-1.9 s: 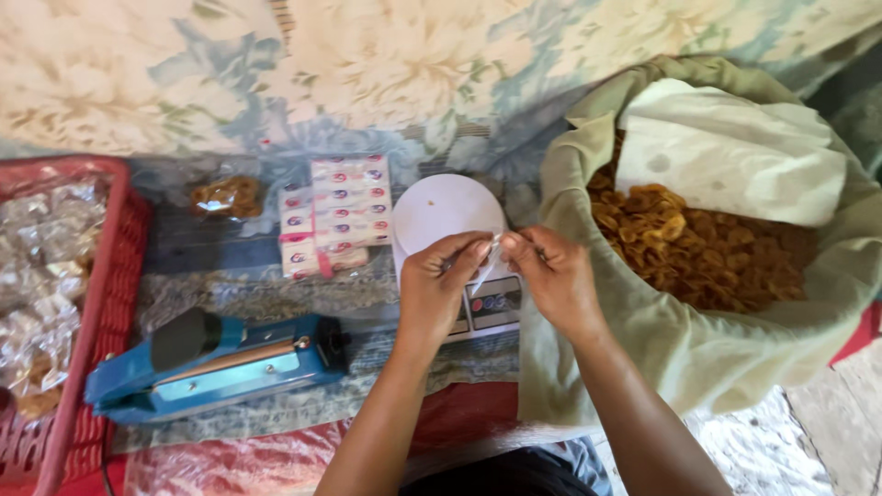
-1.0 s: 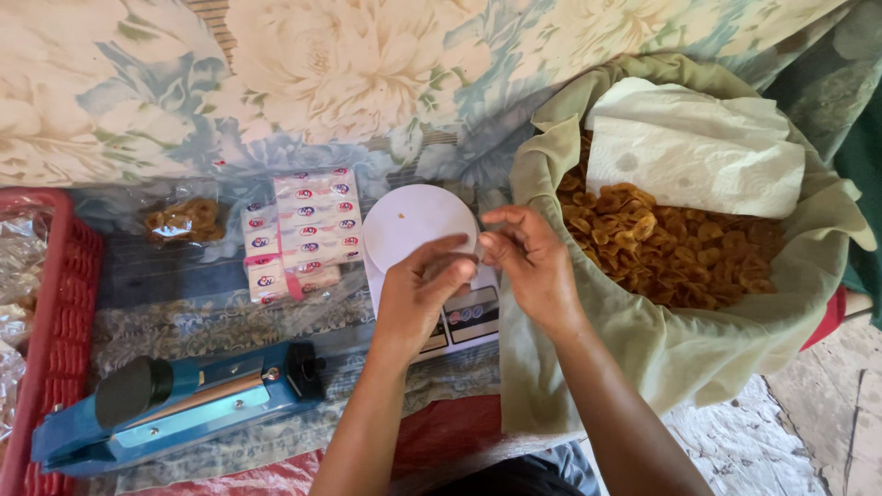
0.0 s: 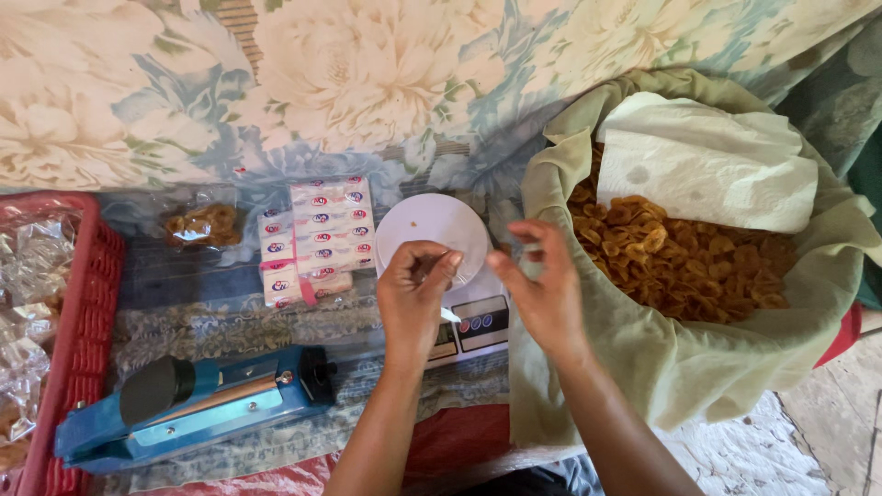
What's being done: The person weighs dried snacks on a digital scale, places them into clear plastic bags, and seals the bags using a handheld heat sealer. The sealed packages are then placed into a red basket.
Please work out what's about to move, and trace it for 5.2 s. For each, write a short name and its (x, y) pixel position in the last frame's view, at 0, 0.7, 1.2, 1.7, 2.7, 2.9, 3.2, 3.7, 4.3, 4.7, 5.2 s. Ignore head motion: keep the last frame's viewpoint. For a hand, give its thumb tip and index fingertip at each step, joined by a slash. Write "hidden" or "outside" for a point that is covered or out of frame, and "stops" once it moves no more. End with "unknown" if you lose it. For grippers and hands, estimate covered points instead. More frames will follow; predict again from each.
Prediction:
small clear plastic bag: (459, 269) (472, 270) (470, 254) (467, 243) (500, 252) (506, 250) (517, 248) (522, 250) (530, 243) stops
left hand: (455, 256)/(446, 257) (462, 261)/(448, 240) (459, 257)/(460, 254) (466, 248)/(455, 253) (488, 235)/(485, 229) (498, 250)/(494, 232) (504, 232)/(498, 222) stops
right hand: (494, 259)/(510, 235) (490, 259)/(486, 244) (500, 249)/(492, 227) (486, 264)/(485, 252) (508, 267)/(518, 259) (520, 243)/(524, 242) (534, 240)/(540, 235) (642, 183)/(642, 179) (619, 215)/(627, 206) (628, 181)/(625, 182) (634, 172)/(619, 168)

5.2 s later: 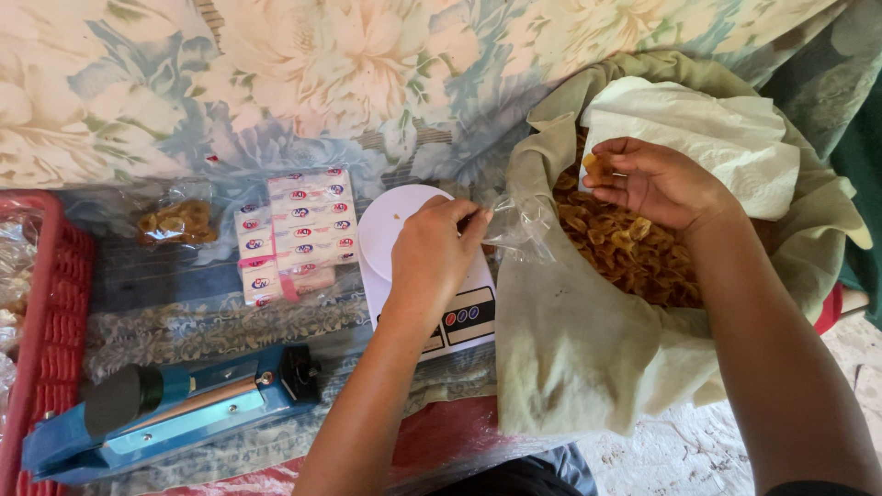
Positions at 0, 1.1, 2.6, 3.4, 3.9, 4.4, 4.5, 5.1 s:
small clear plastic bag: (515, 229) (494, 217) (457, 224) (465, 220) (449, 223) (440, 218) (442, 217) (434, 223)
pinch of golden dried chips: (594, 165) (486, 247) stops
pinch of golden dried chips: hidden hidden hidden (619, 190) (476, 175) (464, 203) (465, 194) (446, 218)
left hand: (488, 216)/(478, 218) (474, 197)/(474, 193) (439, 182)/(432, 189) (446, 191)/(440, 196) (442, 190)/(442, 195) (440, 191)/(425, 182) (446, 199)/(428, 189) (427, 197)/(434, 191)
right hand: (616, 159)/(601, 155) (512, 214)/(519, 197) (635, 196)/(639, 196) (627, 174)/(615, 174) (482, 189)/(473, 152) (469, 216)/(454, 191) (471, 202)/(457, 177) (451, 222)/(434, 176)

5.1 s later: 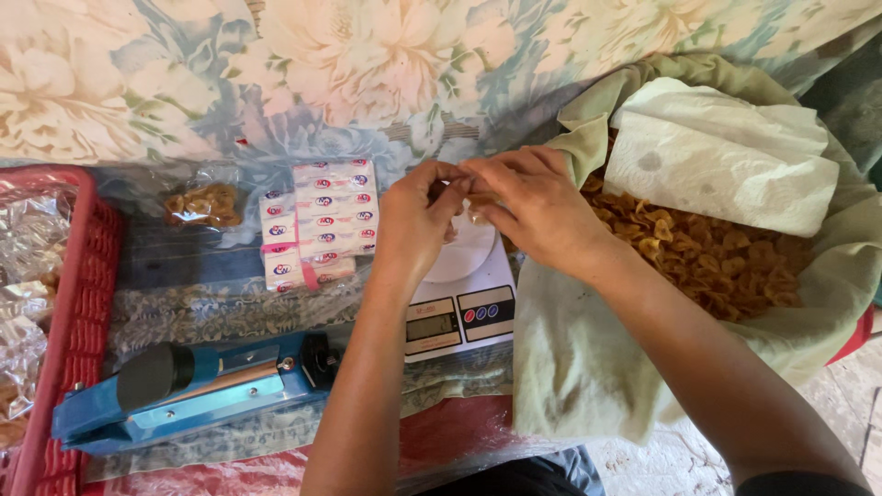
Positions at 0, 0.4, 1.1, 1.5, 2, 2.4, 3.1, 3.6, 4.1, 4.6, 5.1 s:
small clear plastic bag: (463, 214) (460, 206) (468, 206) (471, 210) (478, 205) (482, 205) (478, 209) (477, 212) (470, 217) (469, 224) (456, 212)
pinch of golden dried chips: hidden hidden hidden hidden hidden hidden (611, 184) (599, 148) (475, 186) (482, 203) hidden
left hand: (458, 187)/(464, 182) (440, 175)/(433, 164) (453, 179)/(449, 180) (461, 189)/(463, 189) (464, 189)/(464, 190) (468, 191)/(467, 194) (464, 192)/(463, 192) (465, 191)/(464, 192) (454, 186)/(453, 189) (458, 190)/(456, 187) (441, 191)/(443, 186)
right hand: (481, 214)/(468, 166) (509, 207)/(502, 193) (628, 197)/(623, 185) (605, 190)/(597, 183) (604, 233)/(596, 190) (592, 226)/(582, 198) (632, 176)/(622, 181) (626, 145)/(602, 142) (494, 191)/(495, 171) (491, 210)/(487, 195) (562, 160)/(551, 147)

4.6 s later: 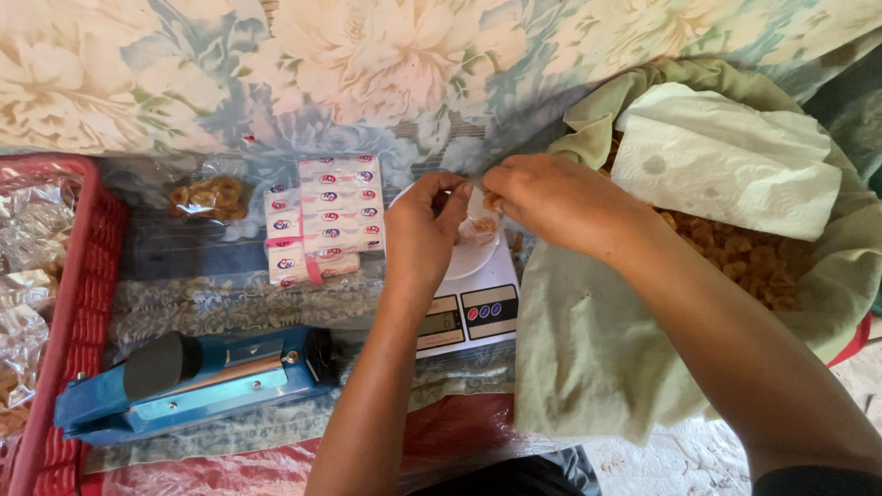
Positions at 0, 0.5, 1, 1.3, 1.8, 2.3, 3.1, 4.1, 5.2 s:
small clear plastic bag: (477, 222) (464, 209) (478, 219) (477, 218) (478, 218) (471, 216) (474, 222) (473, 222) (441, 217)
pinch of golden dried chips: hidden hidden hidden hidden (627, 186) (473, 193) hidden hidden hidden
left hand: (467, 187)/(465, 185) (449, 188)/(451, 183) (458, 185)/(460, 185) (458, 185)/(460, 186) (462, 187)/(461, 190) (453, 185)/(455, 187) (454, 190)/(457, 192) (452, 192)/(455, 197) (415, 179)/(426, 180)
right hand: (500, 208)/(496, 193) (572, 159)/(561, 145) (612, 232)/(607, 201) (618, 229)/(608, 212) (635, 173)/(624, 174) (485, 201)/(476, 185) (620, 192)/(611, 187) (627, 168)/(608, 158) (560, 145)/(553, 125)

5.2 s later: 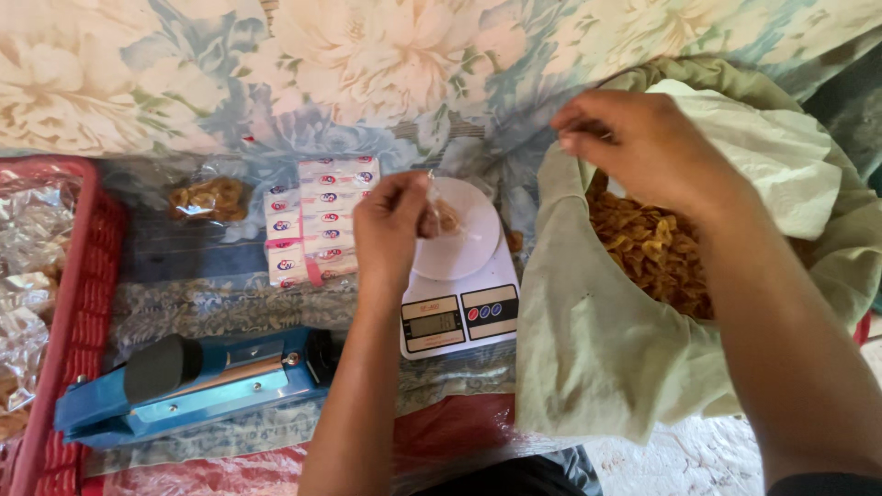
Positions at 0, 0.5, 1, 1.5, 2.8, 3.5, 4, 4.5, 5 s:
small clear plastic bag: (445, 216) (463, 220) (466, 219) (466, 219) (461, 221) (453, 222) (456, 220) (459, 220) (465, 236)
left hand: (420, 179)/(430, 180) (443, 186)/(448, 188) (443, 188)/(449, 188) (443, 188)/(449, 190) (438, 190)/(444, 193) (428, 188)/(434, 191) (433, 195)/(439, 196) (432, 197)/(437, 198) (445, 219)/(441, 216)
right hand: (564, 146)/(557, 126) (647, 224)/(627, 198) (638, 202)/(626, 196) (620, 241)/(633, 212) (624, 174)/(609, 178) (459, 212)/(458, 196) (632, 186)/(626, 180) (630, 207)/(618, 194) (534, 278)/(529, 223)

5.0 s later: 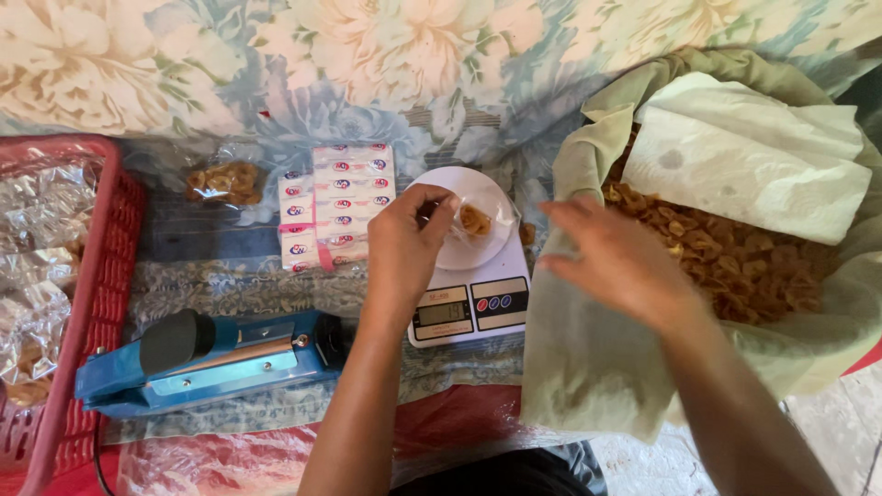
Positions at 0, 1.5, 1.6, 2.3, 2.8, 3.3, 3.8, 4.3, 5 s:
small clear plastic bag: (474, 219) (449, 218) (449, 218) (449, 218) (449, 218) (449, 218) (449, 218) (449, 218) (447, 204)
left hand: (453, 201)/(450, 198) (418, 232)/(409, 224) (414, 231)/(405, 222) (427, 223)/(411, 193) (424, 228)/(410, 199) (426, 252)/(417, 221) (427, 252)/(418, 223) (463, 273)/(431, 224) (420, 182)/(418, 174)
right hand: (543, 265)/(540, 208) (533, 254)/(540, 224) (562, 247)/(568, 220) (645, 198)/(633, 188) (615, 209)/(609, 182) (650, 170)/(639, 177) (645, 208)/(655, 198) (648, 185)/(643, 181) (469, 231)/(474, 208)

